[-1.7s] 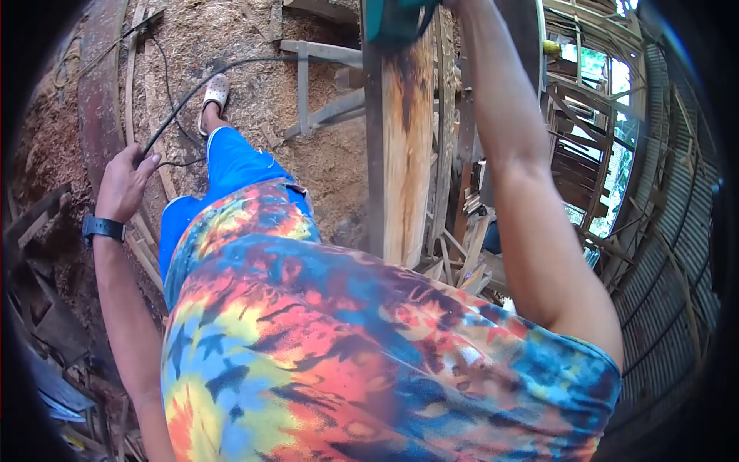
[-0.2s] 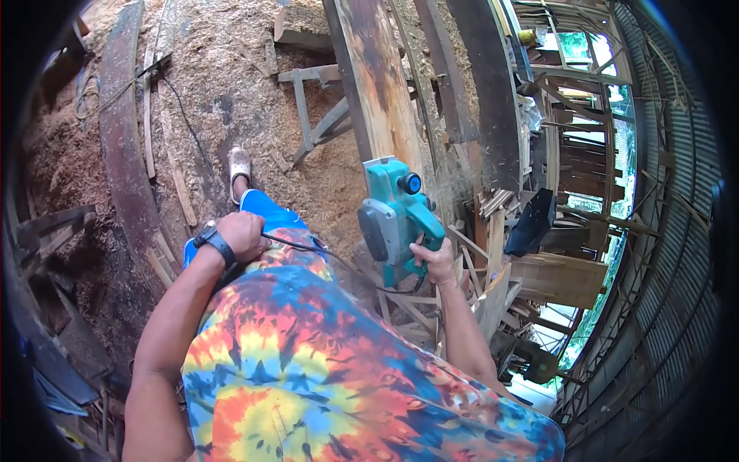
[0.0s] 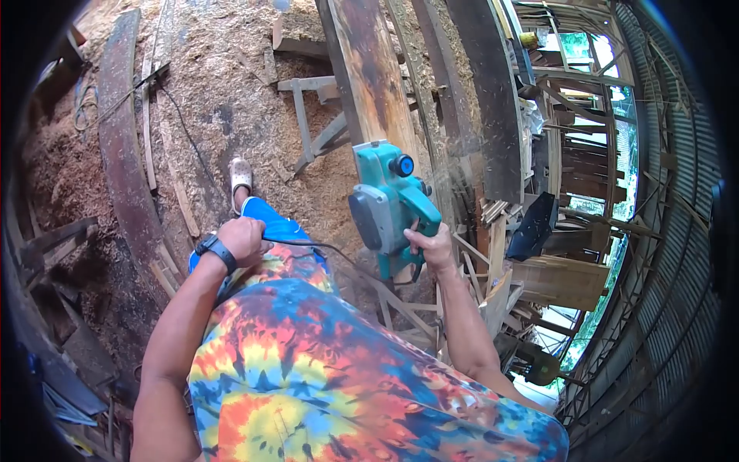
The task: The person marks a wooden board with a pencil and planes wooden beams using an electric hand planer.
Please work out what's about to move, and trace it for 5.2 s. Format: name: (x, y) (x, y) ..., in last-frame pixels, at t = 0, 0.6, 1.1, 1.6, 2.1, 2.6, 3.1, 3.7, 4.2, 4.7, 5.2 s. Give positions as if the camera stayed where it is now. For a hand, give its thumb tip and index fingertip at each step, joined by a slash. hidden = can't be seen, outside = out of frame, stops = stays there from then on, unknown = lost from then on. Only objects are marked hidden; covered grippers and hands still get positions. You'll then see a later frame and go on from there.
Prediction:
teal electric hand planer: (390, 211) (361, 61) outside outside hidden hidden hidden hidden hidden hidden hidden
black power cord: (323, 246) (308, 153) (282, 63) outside outside outside hidden hidden hidden hidden hidden
left hand: (269, 246)/(254, 241) (246, 185)/(232, 184) (197, 100)/(182, 109) (203, 13)/(189, 23) outside outside unknown
right hand: (407, 232)/(413, 233) (373, 60)/(382, 64) outside outside unknown

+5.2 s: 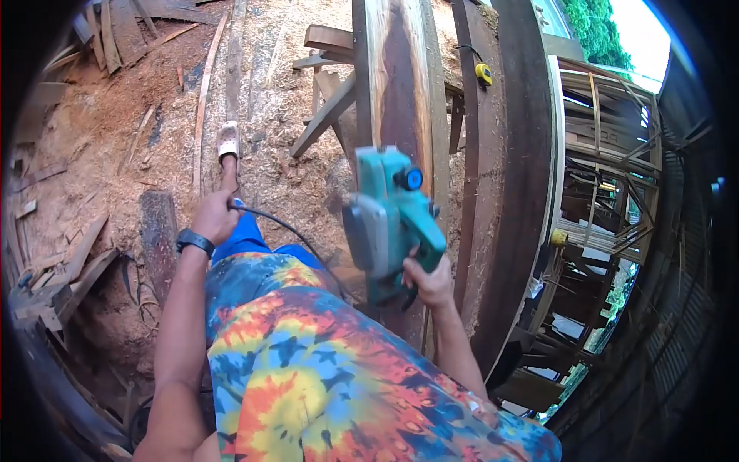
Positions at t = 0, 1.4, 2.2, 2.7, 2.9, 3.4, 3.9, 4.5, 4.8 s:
teal electric hand planer: (390, 225) outside outside outside outside (483, 207) (477, 255) (468, 247) (462, 248)
black power cord: (294, 233) (291, 87) (292, 31) (253, 19) (275, 49) (310, 169) (307, 228) (457, 265) hidden
left hand: (236, 208)/(229, 209) (246, 119)/(230, 127) (239, 62)/(224, 77) (201, 29)/(199, 51) (232, 20)/(227, 41) (298, 104)/(290, 100) (295, 136)/(288, 125) (400, 1)/outside (407, 25)/(403, 5)
right hand: (405, 259)/(411, 253) (390, 6)/(400, 13) outside outside outside (482, 223)/(485, 222) (474, 262)/(475, 261) (475, 261)/(468, 258) (472, 265)/(465, 262)

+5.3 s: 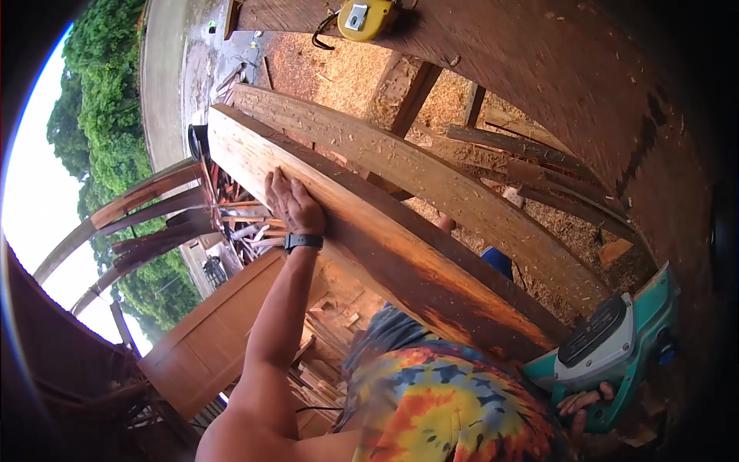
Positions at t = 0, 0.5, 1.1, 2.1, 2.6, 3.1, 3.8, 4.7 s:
teal electric hand planer: (612, 352) hidden hidden hidden hidden (630, 366) (583, 393) (587, 438)
black power cord: hidden hidden hidden hidden hidden hidden (505, 416) (532, 403)

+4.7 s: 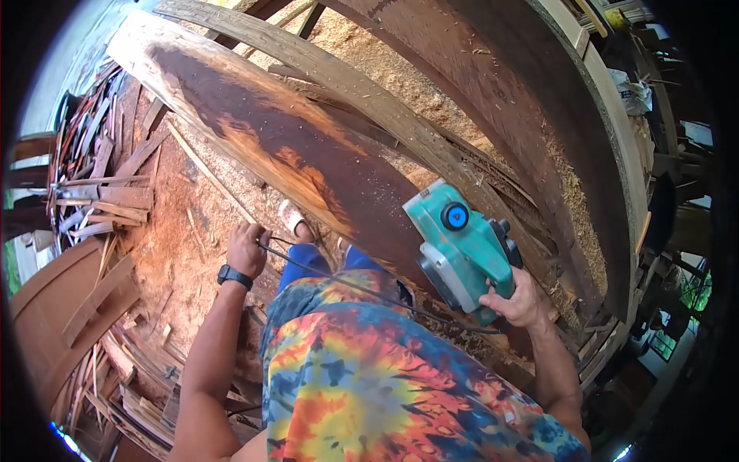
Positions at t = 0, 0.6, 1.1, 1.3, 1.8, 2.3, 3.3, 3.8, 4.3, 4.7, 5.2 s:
teal electric hand planer: (462, 252) (417, 194) (235, 55) (180, 31) (127, 16) (135, 16) (380, 180) (208, 44) (135, 12) (124, 10) (146, 1)
black power cord: (364, 290) (292, 243) (213, 187) (188, 154) (203, 59) (193, 90) (242, 221) (219, 191) (199, 76) (217, 57) (192, 109)
left hand: (270, 232)/(264, 235) (232, 180)/(230, 174) (175, 121)/(182, 123) (172, 105)/(176, 116) (174, 104)/(182, 106) (145, 151)/(156, 156) (203, 161)/(214, 159) (167, 118)/(180, 124) (166, 101)/(168, 110) (172, 104)/(170, 114) (149, 133)/(157, 139)
right hand: (483, 297)/(489, 283) (443, 248)/(452, 233) (244, 73)/(254, 64) (184, 37)/(193, 29) (123, 12)/(128, 7) outside/(132, 5) (426, 216)/(421, 223) (209, 33)/(235, 57) (129, 0)/(144, 7) unknown

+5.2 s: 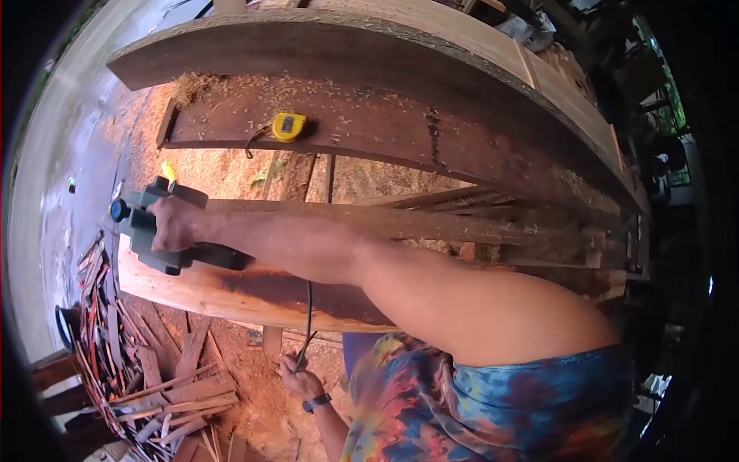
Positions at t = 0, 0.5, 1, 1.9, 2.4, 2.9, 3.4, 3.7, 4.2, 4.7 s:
teal electric hand planer: (167, 229) (510, 225) (561, 232) (556, 226) (558, 229) (559, 226) (560, 226) (558, 227) (567, 225) (571, 231)
black power cord: (309, 312) (405, 342) (484, 299) (467, 298) (465, 301) (486, 310) (487, 311) (485, 311) (457, 328) (463, 320)
left hand: (285, 357)/(295, 356) (290, 348)/(278, 349) (414, 286)/(389, 267) (418, 278)/(383, 265) (415, 281)/(381, 267) (421, 278)/(388, 262) (425, 275)/(390, 261) (423, 277)/(386, 263) (400, 283)/(375, 270) (392, 289)/(369, 276)
right hand: (158, 247)/(157, 223) (519, 249)/(516, 228) (574, 244)/(571, 232) (566, 249)/(558, 237) (569, 254)/(561, 240) (575, 245)/(568, 237) stops

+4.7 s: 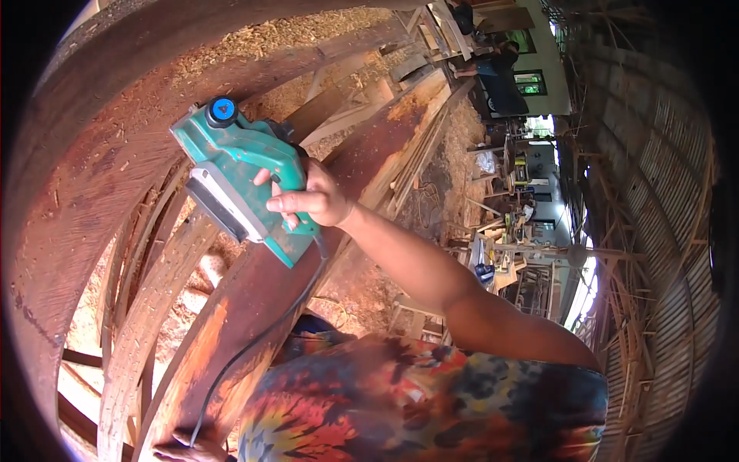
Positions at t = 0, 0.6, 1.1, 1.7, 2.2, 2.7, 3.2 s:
teal electric hand planer: (246, 179) (285, 176) (258, 174) (446, 154) (466, 143) (459, 107) (442, 85)
black power cord: (254, 342) (243, 333) (225, 306) (316, 277) (360, 236) (417, 174) (438, 135)
left hand: (175, 430)/(158, 438) (192, 417)/(170, 423) (274, 321)/(241, 323) (264, 321)/(241, 324) (304, 287)/(282, 301) (370, 195)/(351, 203) (410, 157)/(401, 145)
right hand: (274, 204)/(262, 183) (283, 207)/(265, 180) (250, 217)/(230, 181) (448, 140)/(440, 141) (473, 129)/(467, 129) (473, 110)/(466, 107) (464, 90)/(460, 84)

